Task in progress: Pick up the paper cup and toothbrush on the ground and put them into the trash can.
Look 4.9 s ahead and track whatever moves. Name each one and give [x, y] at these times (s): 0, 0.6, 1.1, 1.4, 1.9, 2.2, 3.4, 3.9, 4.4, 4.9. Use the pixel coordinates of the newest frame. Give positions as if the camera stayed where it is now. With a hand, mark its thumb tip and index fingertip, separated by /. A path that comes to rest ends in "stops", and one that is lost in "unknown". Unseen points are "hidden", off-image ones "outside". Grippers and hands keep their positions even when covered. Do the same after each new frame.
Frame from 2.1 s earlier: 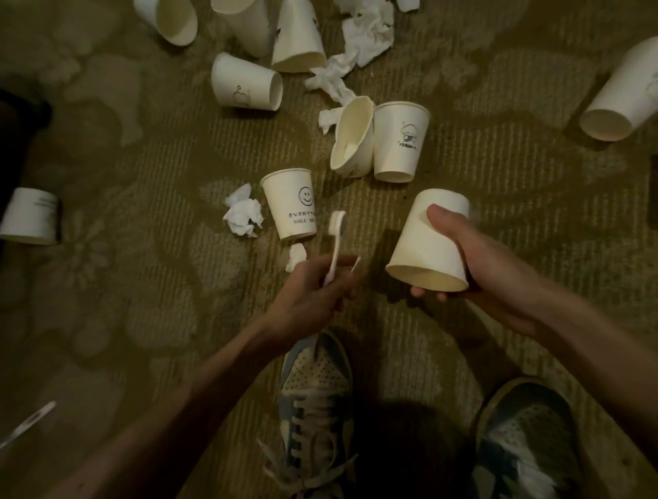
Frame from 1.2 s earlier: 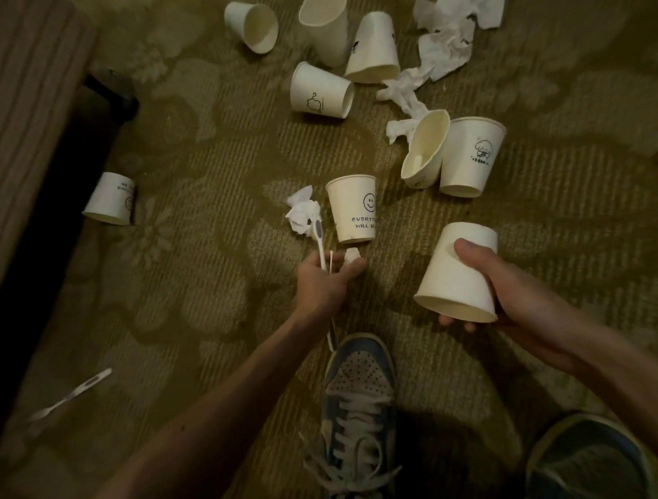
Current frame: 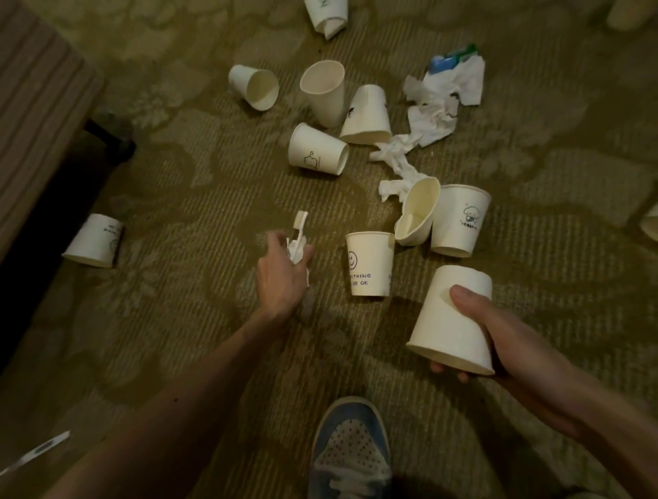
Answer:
plain white paper cup: [454, 320] [476, 309] [484, 291] [489, 280] [497, 262] [504, 259] outside hidden hidden hidden
white toothbrush: [298, 243] [308, 248] [367, 144] [386, 162] [391, 169] [365, 163] outside hidden hidden hidden
crumpled tissue ball: [298, 252] [323, 250] hidden hidden hidden hidden hidden hidden hidden hidden
long twisted tissue: [399, 165] [399, 165] [399, 165] [401, 178] [407, 179] [389, 177] outside hidden hidden hidden
left hand: [308, 245]/[292, 240] [320, 201]/[330, 230] [397, 126]/[392, 147] [419, 167]/[398, 148] [420, 188]/[388, 188] [406, 171]/[383, 182] unknown
right hand: [450, 298]/[422, 315] [475, 274]/[438, 295] unknown

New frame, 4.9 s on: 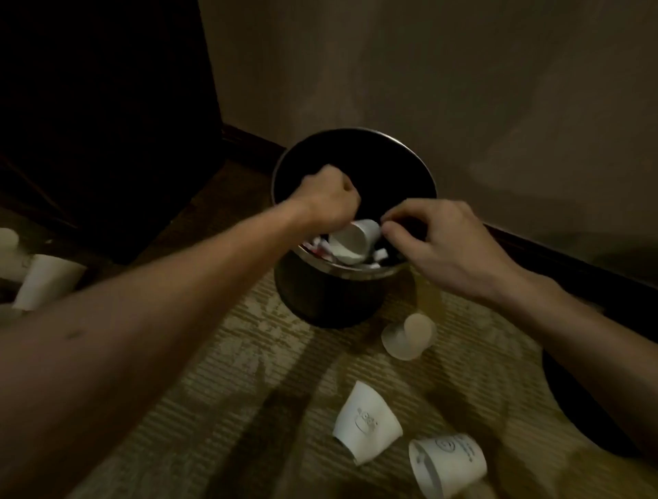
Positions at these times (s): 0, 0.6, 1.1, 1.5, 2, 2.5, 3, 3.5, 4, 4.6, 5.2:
flattened paper cup with doodle: [366, 422] [366, 422] [382, 444] [353, 419] [320, 404] [321, 428] [302, 411] [255, 422] [304, 235] hidden hidden
smiley paper cup with tissue inside: [447, 464] [447, 464] [419, 476] [398, 436] [394, 417] [362, 413] [334, 400] [297, 457] [354, 170] [344, 206] hidden
small white paper cup: [409, 336] [409, 336] [409, 336] [409, 336] [409, 336] [409, 336] [408, 327] [401, 333] [438, 161] [369, 242] hidden
left hand: [355, 192]/[360, 200] [389, 391]/[372, 360] [392, 441]/[379, 395] [368, 385]/[359, 388] [345, 368]/[340, 351] [369, 390]/[364, 390] [346, 356]/[338, 372] [327, 344]/[324, 354] [367, 122]/[342, 169] [356, 170]/[349, 198] outside
right hand: [382, 219]/[375, 220] [414, 442]/[449, 409] [419, 436]/[431, 433] [431, 388]/[426, 399] [435, 372]/[417, 374] [402, 359]/[390, 370] [394, 347]/[409, 324] [391, 346]/[408, 327] [419, 161]/[453, 147] [385, 192]/[386, 192] outside/[15, 435]

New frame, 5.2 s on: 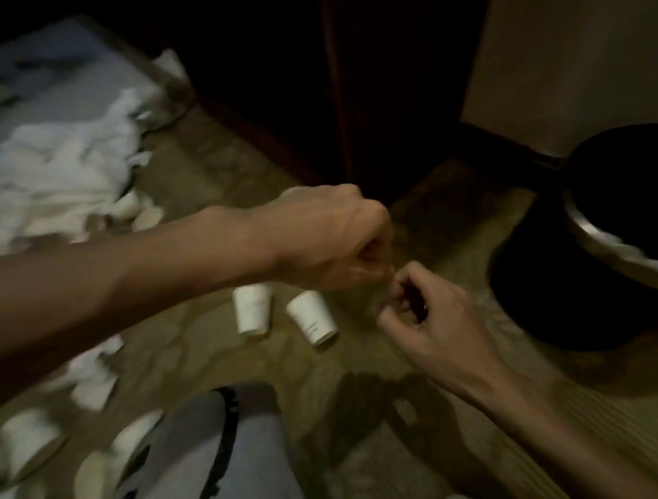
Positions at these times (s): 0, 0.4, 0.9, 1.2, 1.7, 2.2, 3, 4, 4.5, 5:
paper cup with cartoon figure: [137, 435] [137, 435] [134, 459] [135, 456] [102, 414] [118, 360] [124, 346] [123, 344] [117, 345] [140, 296]
squashed cartoon paper cup: [94, 476] [94, 476] [94, 476] outside outside stops
flat white tissue: [99, 353] [99, 353] [99, 353] [99, 353] [99, 353] [99, 353] [93, 348] [100, 355] [104, 359] [148, 287]
green and blue gum pack: hidden [77, 338] [77, 338] [77, 338] [77, 338] [77, 338] [77, 338] [81, 331] [95, 345] [118, 265]
left hand: [385, 269]/[345, 264] [117, 468]/[93, 494] outside outside [52, 413]/[38, 391] [108, 389]/[95, 383] [98, 354]/[89, 355] [91, 331]/[74, 325] [103, 339]/[109, 356] [125, 245]/[150, 259]
right hand: [366, 312]/[388, 312] [172, 461]/[175, 442] [124, 480]/[148, 422] [108, 482]/[150, 413] [83, 427]/[115, 390] [100, 367]/[132, 341] [112, 345]/[143, 341] [113, 340]/[138, 342] [112, 338]/[129, 347] [162, 277]/[164, 295]

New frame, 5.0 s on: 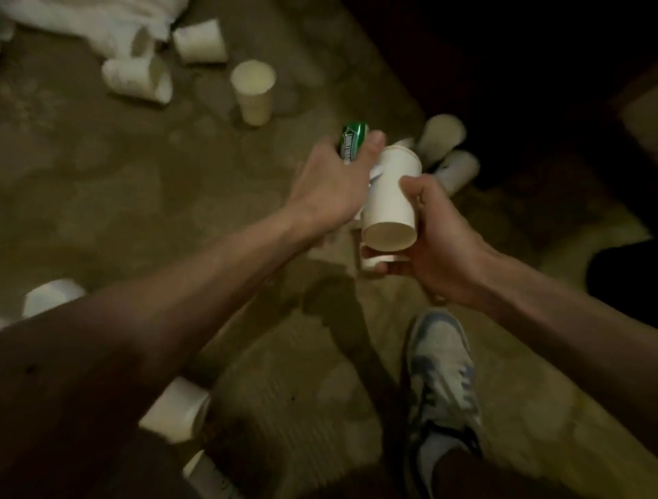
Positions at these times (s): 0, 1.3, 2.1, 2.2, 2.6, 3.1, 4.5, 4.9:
paper cup with cartoon figure: [392, 199] outside outside outside hidden hidden hidden hidden
squashed cartoon paper cup: [177, 409] [177, 409] [177, 409] [177, 409] [177, 409] [177, 409] [168, 404] outside
smiley paper cup: [209, 476] [209, 476] [209, 476] [209, 476] [209, 476] [210, 480] [228, 361] [197, 413]
flat white tissue: [368, 185] hidden hidden outside hidden hidden hidden hidden
green and blue gum pack: [352, 142] outside hidden hidden hidden hidden hidden hidden
left hand: [384, 119]/[365, 146] outside outside outside [510, 396]/[476, 388] [214, 496]/[197, 463] [131, 426]/[137, 414] [104, 472]/[126, 473]
right hand: [409, 181]/[376, 203] outside outside outside [488, 361]/[478, 328] [267, 462]/[256, 435] [218, 433]/[212, 396] outside/[159, 452]

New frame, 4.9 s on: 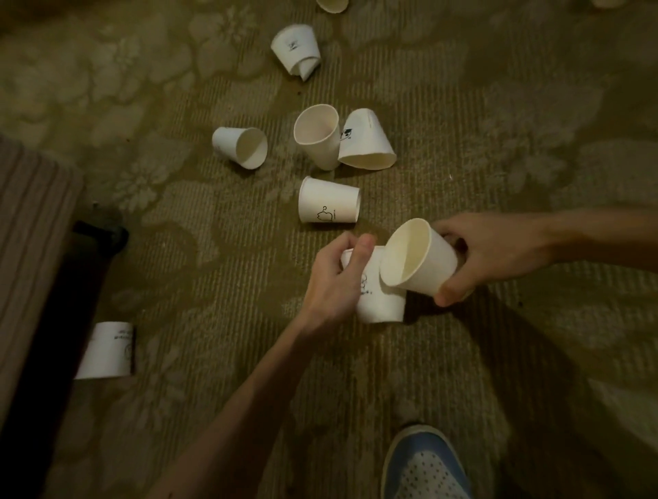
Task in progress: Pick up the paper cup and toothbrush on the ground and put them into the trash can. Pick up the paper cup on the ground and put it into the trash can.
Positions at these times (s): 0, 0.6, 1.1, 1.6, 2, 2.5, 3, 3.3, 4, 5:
squashed cartoon paper cup: [376, 285] [381, 263] [392, 253] [436, 248] [501, 243] hidden hidden hidden hidden hidden
smiley paper cup: [422, 259] [416, 224] [422, 220] [471, 202] [589, 181] hidden hidden hidden hidden hidden
paper cup with apple drawing: [329, 202] [329, 202] [332, 207] [361, 289] [434, 286] hidden hidden hidden hidden hidden
left hand: [369, 235]/[372, 255] [337, 197]/[345, 202] [306, 187]/[315, 194] [390, 205]/[393, 213] [478, 144]/[476, 213] unknown
right hand: [434, 305]/[403, 251] [413, 262]/[398, 236] [406, 249]/[406, 229] [454, 217]/[451, 216] [571, 207]/[535, 202] unknown

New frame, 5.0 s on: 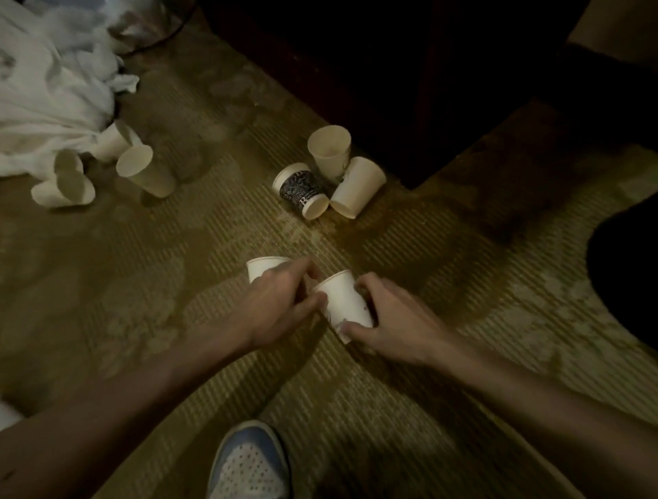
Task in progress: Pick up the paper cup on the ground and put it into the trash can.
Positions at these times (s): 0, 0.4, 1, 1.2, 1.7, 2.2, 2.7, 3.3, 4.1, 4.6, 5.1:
paper cup with face doodle: [266, 270] [266, 270] [268, 287] [279, 286] [316, 290] [370, 259] [381, 244] [391, 243] [639, 48] outside outside
smiley paper cup: [344, 306] [332, 307] [334, 288] [332, 287] [344, 250] [406, 219] [405, 219] [429, 232] outside outside outside
smiley paper cup: [330, 152] [330, 152] [330, 152] [330, 152] [330, 152] [330, 152] [331, 149] [360, 210] [570, 147] outside outside
left hand: [326, 293]/[321, 277] [321, 290]/[317, 299] [256, 255]/[259, 257] [268, 268]/[257, 250] [301, 244]/[302, 266] [363, 196]/[372, 199] [330, 169]/[335, 147] [362, 169]/[356, 187] [644, 51]/[637, 52] outside outside
right hand: [336, 324]/[349, 279] [301, 321]/[328, 270] [300, 287]/[330, 246] [299, 283]/[327, 250] [321, 235]/[328, 232] [395, 202]/[385, 221] [389, 203]/[408, 186] [412, 221]/[436, 197] outside outside outside

